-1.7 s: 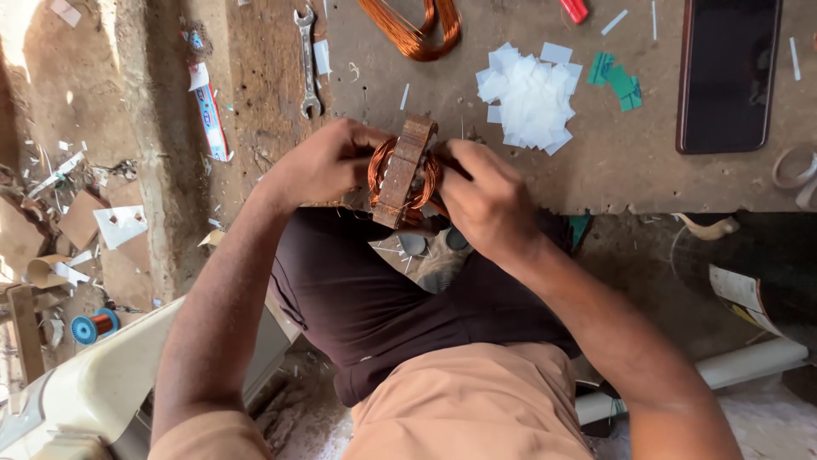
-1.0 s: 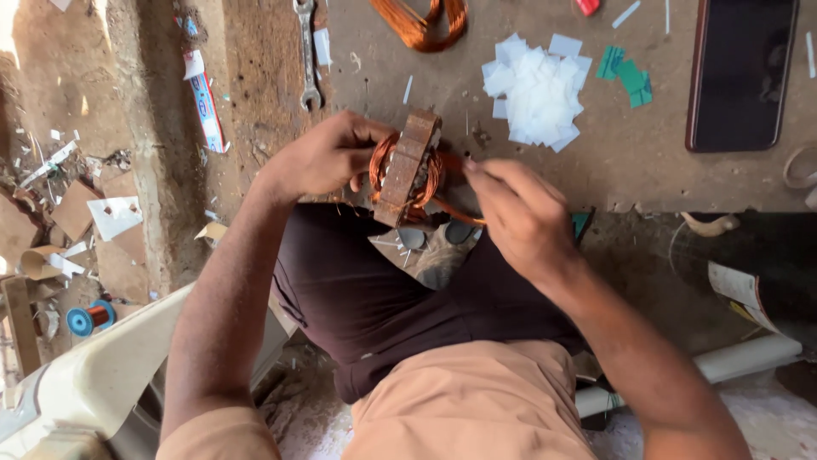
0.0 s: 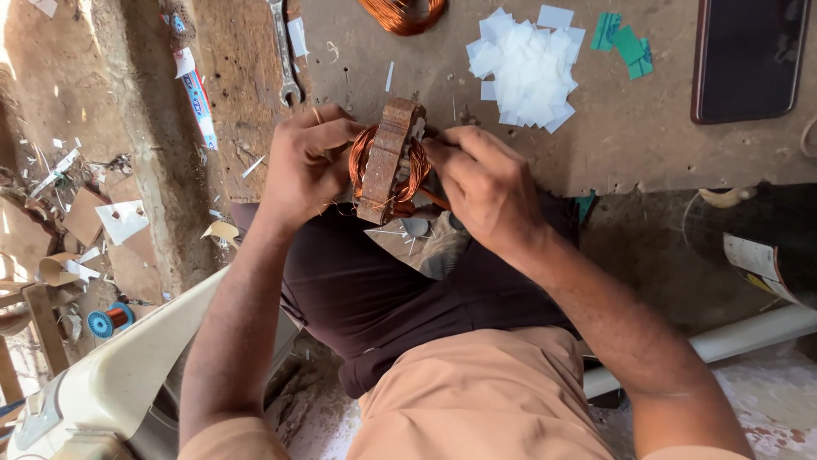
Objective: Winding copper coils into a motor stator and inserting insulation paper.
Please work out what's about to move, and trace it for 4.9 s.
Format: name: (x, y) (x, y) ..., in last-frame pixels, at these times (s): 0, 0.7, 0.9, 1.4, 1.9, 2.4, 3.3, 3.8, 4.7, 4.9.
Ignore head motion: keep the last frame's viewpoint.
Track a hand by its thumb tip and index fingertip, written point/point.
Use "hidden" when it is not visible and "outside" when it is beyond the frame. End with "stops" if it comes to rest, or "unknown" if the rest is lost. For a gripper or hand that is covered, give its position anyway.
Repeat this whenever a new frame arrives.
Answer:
motor stator with copper windings: (388, 161) (384, 163) (388, 164) (386, 159) (388, 163) (391, 159) (375, 165) (364, 180) (384, 161) (386, 164)
left hand: (365, 146)/(371, 132) (373, 143)/(374, 129) (374, 135)/(376, 117) (379, 150)/(411, 104) (364, 150)/(372, 138) (369, 128)/(391, 111) (414, 172)/(416, 129) (389, 149)/(361, 99) (416, 159)/(421, 108) (403, 154)/(407, 93)
right hand: (437, 156)/(431, 142) (433, 155)/(438, 157) (436, 159)/(434, 150) (485, 174)/(481, 161) (432, 197)/(424, 187) (491, 212)/(483, 201) (507, 208)/(488, 206) (471, 159)/(449, 117) (414, 201)/(412, 186) (420, 200)/(422, 191)

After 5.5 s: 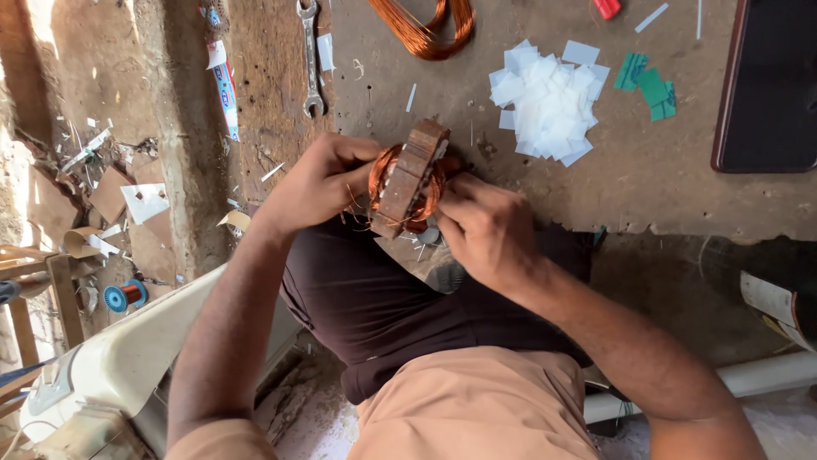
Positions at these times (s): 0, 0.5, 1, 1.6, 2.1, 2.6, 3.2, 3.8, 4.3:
left hand: (390, 173)/(403, 163) (399, 186)/(410, 179) (400, 184)/(411, 174) (398, 192)/(407, 170) (393, 187)/(404, 163) (378, 191)/(389, 185) (397, 191)/(403, 176) (389, 183)/(419, 147) (388, 178)/(413, 133)
right hand: (439, 212)/(440, 210) (439, 209)/(444, 205) (436, 212)/(441, 203) (428, 211)/(430, 189) (429, 212)/(432, 193) (426, 220)/(432, 189) (432, 210)/(437, 204) (445, 212)/(422, 213) (490, 186)/(504, 153)

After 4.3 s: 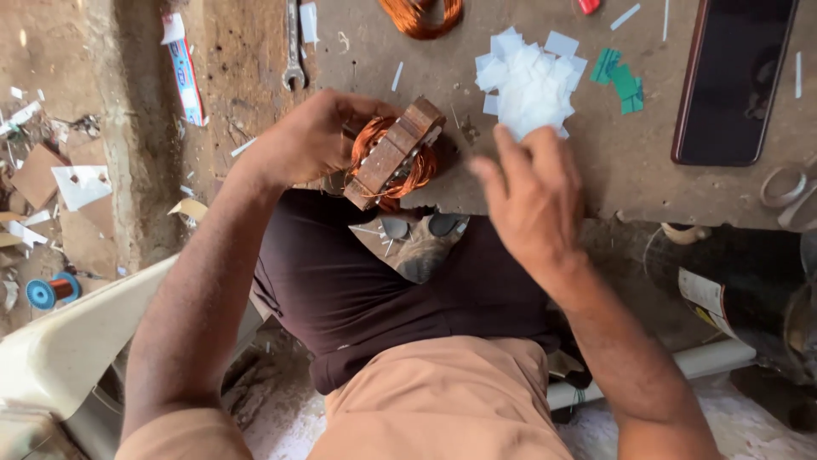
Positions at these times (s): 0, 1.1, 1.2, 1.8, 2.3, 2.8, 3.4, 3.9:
white insulation paper piece: hidden (458, 252) (454, 253) (432, 195) hidden hidden hidden hidden
left hand: (378, 156)/(404, 113) (445, 257)/(448, 245) (445, 257)/(444, 250) (326, 129)/(326, 126) (394, 159)/(403, 132) (384, 156)/(406, 126) (386, 156)/(405, 123) (390, 154)/(404, 121)
right hand: (480, 169)/(495, 137) (463, 255)/(468, 241) (459, 257)/(464, 246) (430, 194)/(434, 186) (438, 196)/(427, 186) (418, 193)/(428, 187) (426, 190)/(428, 192) (422, 193)/(420, 188)

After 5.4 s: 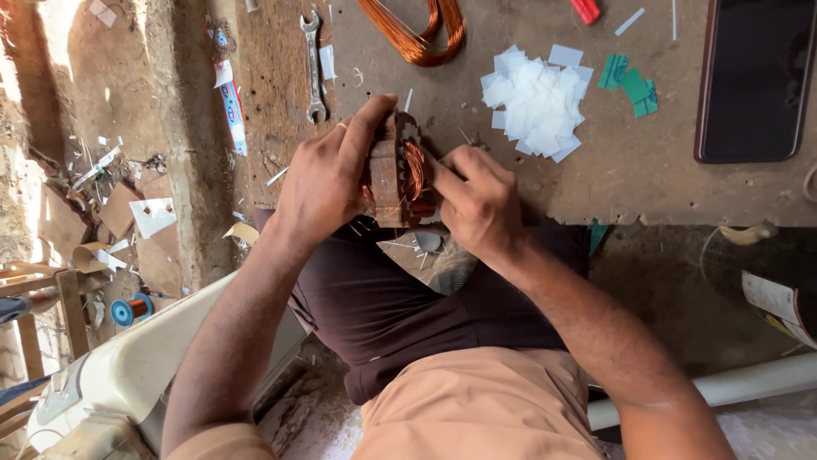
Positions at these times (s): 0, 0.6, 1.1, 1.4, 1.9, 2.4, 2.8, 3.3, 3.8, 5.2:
left hand: (368, 150)/(382, 95) (368, 159)/(378, 94) (374, 161)/(380, 97) (387, 173)/(383, 85) (387, 168)/(397, 114) (396, 158)/(398, 117) (368, 156)/(372, 147) (387, 174)/(400, 184) (395, 163)/(400, 178) (382, 176)/(382, 147)
right hand: (444, 169)/(427, 155) (429, 162)/(434, 142) (429, 175)/(428, 156) (451, 189)/(441, 178) (426, 177)/(428, 145) (431, 155)/(424, 142) (461, 168)/(443, 151) (450, 181)/(442, 167) (433, 189)/(435, 194) (430, 177)/(426, 154)

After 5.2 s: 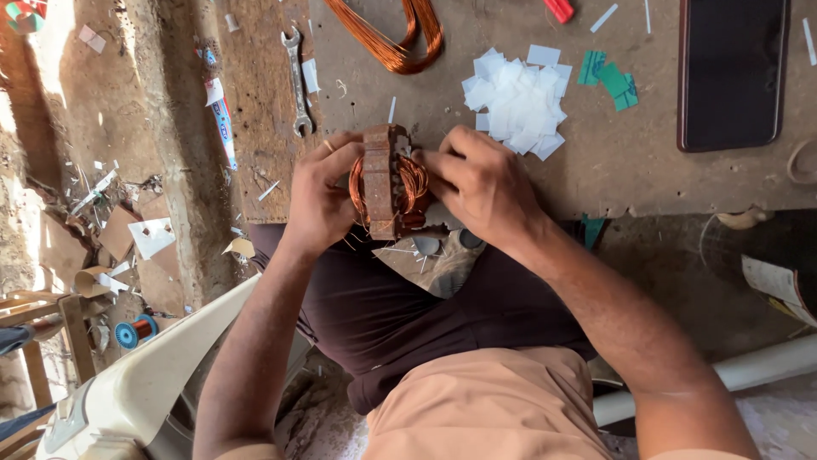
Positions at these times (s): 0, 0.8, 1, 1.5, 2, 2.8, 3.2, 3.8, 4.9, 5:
left hand: (377, 182)/(375, 155) (386, 188)/(386, 164) (390, 183)/(388, 165) (380, 159)/(377, 151) (396, 180)/(402, 124) (368, 159)/(363, 139) (365, 174)/(383, 181) (371, 183)/(388, 193) (386, 187)/(389, 163) (382, 188)/(387, 165)
right hand: (424, 182)/(419, 159) (426, 170)/(425, 159) (429, 169)/(425, 155) (420, 182)/(426, 148) (433, 185)/(432, 162) (452, 166)/(431, 150) (455, 163)/(427, 149) (459, 164)/(431, 144) (427, 176)/(424, 159) (429, 173)/(425, 157)

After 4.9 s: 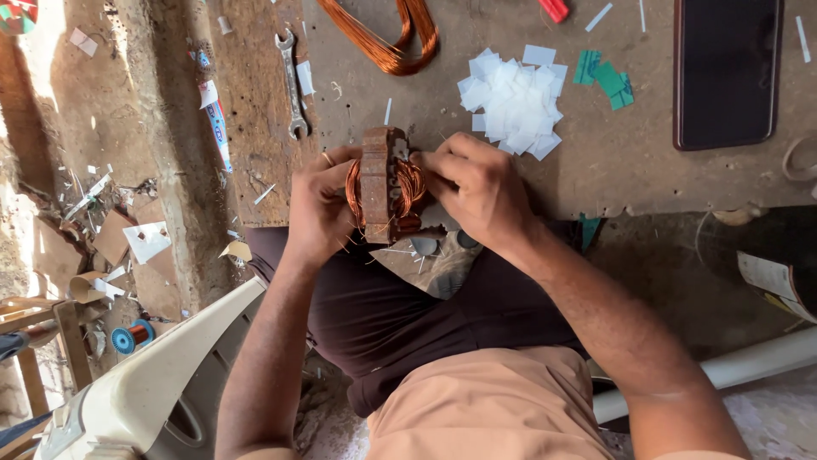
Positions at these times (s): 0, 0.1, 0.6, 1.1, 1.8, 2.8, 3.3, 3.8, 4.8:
white insulation paper piece: hidden hidden hidden hidden hidden (502, 219) (494, 272) (478, 216) hidden
left hand: (382, 190)/(384, 166) (378, 190)/(383, 168) (377, 188)/(379, 174) (373, 171)/(372, 161) (393, 181)/(390, 129) (354, 255)/(342, 262) (472, 276)/(478, 262) (328, 245)/(336, 249) (397, 180)/(380, 125)
right hand: (423, 178)/(419, 161) (424, 175)/(420, 159) (425, 178)/(428, 163) (417, 184)/(422, 154) (424, 185)/(430, 161) (508, 239)/(507, 230) (498, 278)/(501, 262) (490, 220)/(494, 209) (428, 175)/(424, 166)

